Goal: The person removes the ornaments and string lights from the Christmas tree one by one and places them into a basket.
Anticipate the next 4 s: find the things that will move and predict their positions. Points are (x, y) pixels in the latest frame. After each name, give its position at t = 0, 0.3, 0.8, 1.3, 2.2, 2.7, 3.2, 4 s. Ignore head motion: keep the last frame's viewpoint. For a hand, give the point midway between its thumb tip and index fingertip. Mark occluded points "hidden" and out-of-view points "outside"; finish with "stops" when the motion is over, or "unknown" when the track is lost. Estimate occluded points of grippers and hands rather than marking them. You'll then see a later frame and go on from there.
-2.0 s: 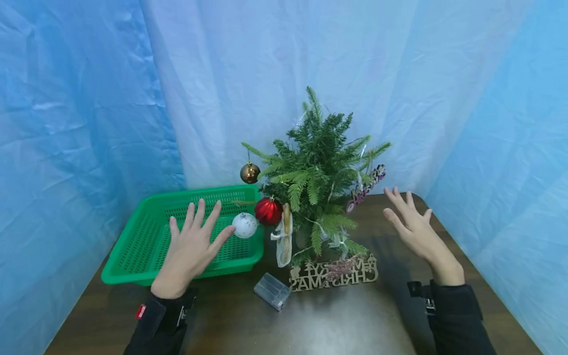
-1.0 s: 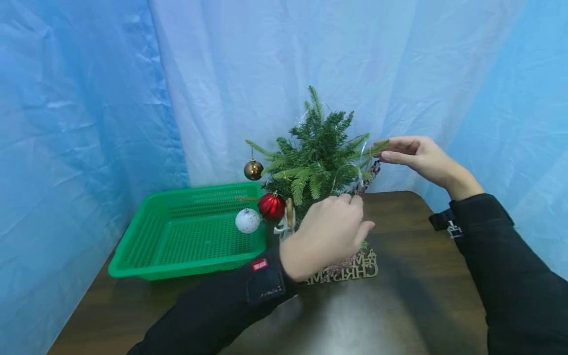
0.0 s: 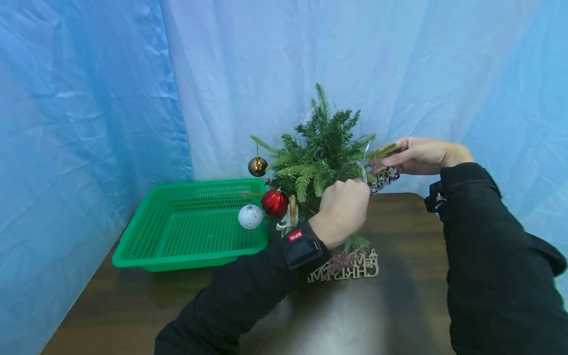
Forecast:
colorful Merry Christmas sign ornament: (380, 180) (379, 182) (389, 171) (399, 171) (388, 197) (332, 220) (275, 219) (213, 183)
left hand: (358, 200) (360, 196) (373, 182) (380, 179) (373, 202) (316, 223) (261, 220) (185, 193)
right hand: (373, 163) (372, 166) (384, 152) (404, 153) (407, 197) (351, 220) (296, 222) (233, 247)

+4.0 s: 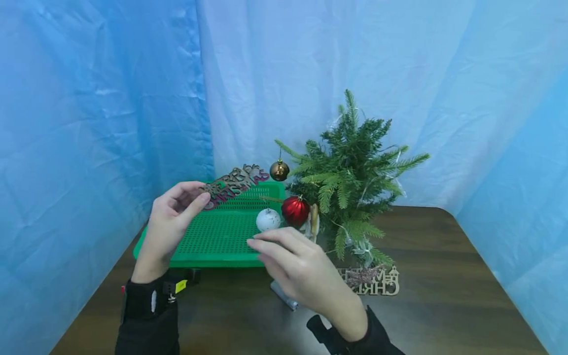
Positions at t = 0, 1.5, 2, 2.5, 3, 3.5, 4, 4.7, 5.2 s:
left hand: (206, 193) (190, 210) unknown
right hand: (249, 252) (249, 260) (246, 263) (246, 262) (245, 262) (253, 237) (266, 224) (267, 218) (266, 219)

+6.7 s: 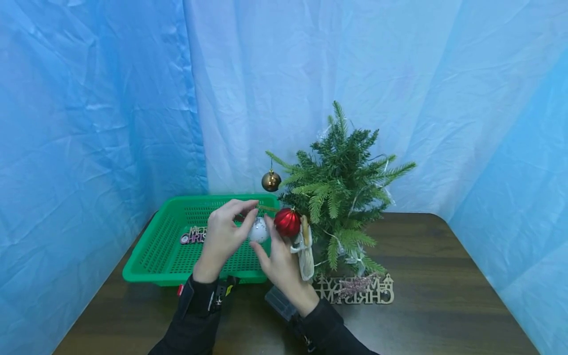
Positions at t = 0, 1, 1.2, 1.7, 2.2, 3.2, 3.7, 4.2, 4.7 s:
white ball ornament: (259, 230) (256, 232) (256, 232) (255, 233) (253, 234) (252, 236) (251, 239) (247, 238) (243, 239)
left hand: (256, 206) (254, 209) (253, 208) (251, 207) (246, 207) (245, 227) (245, 228) (242, 228) (237, 228)
right hand: (256, 227) (252, 228) (252, 228) (252, 229) (250, 231) (249, 233) (247, 235) (245, 237) (245, 239)

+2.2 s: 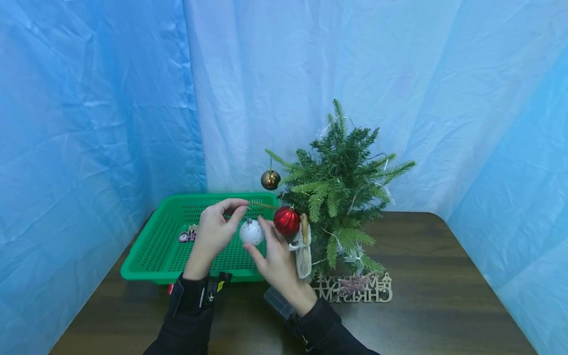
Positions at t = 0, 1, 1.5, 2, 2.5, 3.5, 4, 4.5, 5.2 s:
white ball ornament: (252, 233) (248, 236) (247, 239) (244, 238) (239, 237) (201, 242) (180, 253) stops
left hand: (245, 205) (244, 226) (244, 226) (241, 226) (236, 227) (203, 225) (182, 234) (176, 233) (177, 233)
right hand: (249, 230) (248, 231) (246, 233) (244, 235) (243, 238) (229, 273) stops

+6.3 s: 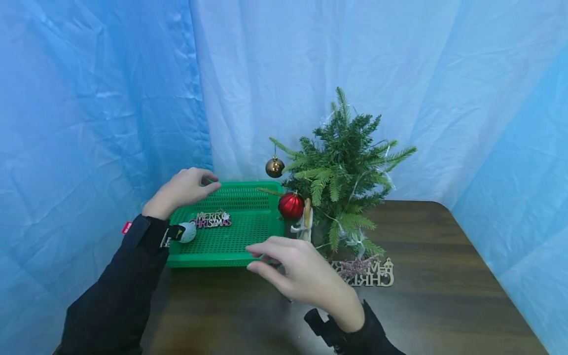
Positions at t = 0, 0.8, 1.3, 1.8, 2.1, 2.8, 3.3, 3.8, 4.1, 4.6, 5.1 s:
red ribbed ball ornament: (291, 206) (291, 206) (291, 206) (292, 210) (292, 212) (290, 212) (289, 212) (284, 215) (283, 217) (274, 224) (269, 226)
left hand: (218, 183) (291, 171) (300, 175) (301, 179) (301, 182) (298, 183) (288, 185) (284, 201) (279, 210) (263, 221) (256, 222)
right hand: (246, 257) (277, 230) (291, 213) (297, 210) (296, 209) (292, 210) (291, 209) (287, 210) (283, 213) (273, 221) (272, 222)

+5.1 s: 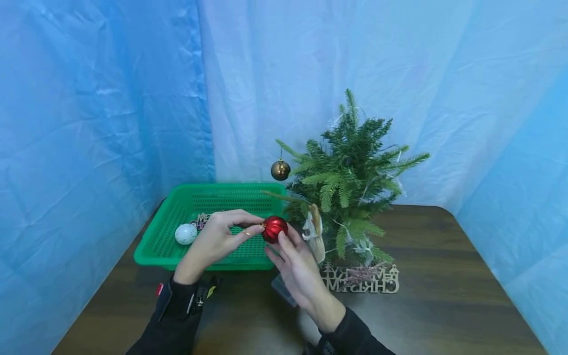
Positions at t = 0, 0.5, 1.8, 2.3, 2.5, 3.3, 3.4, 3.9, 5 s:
red ribbed ball ornament: (274, 230) (261, 227) (199, 229) (189, 244) stops
left hand: (262, 227) (247, 220) (198, 218) (192, 232) (186, 231) (186, 230) (187, 229) (213, 213) (302, 201)
right hand: (277, 226) (271, 231) (245, 274) (246, 274) (245, 276) (245, 278) (245, 278) (248, 274) (318, 256)

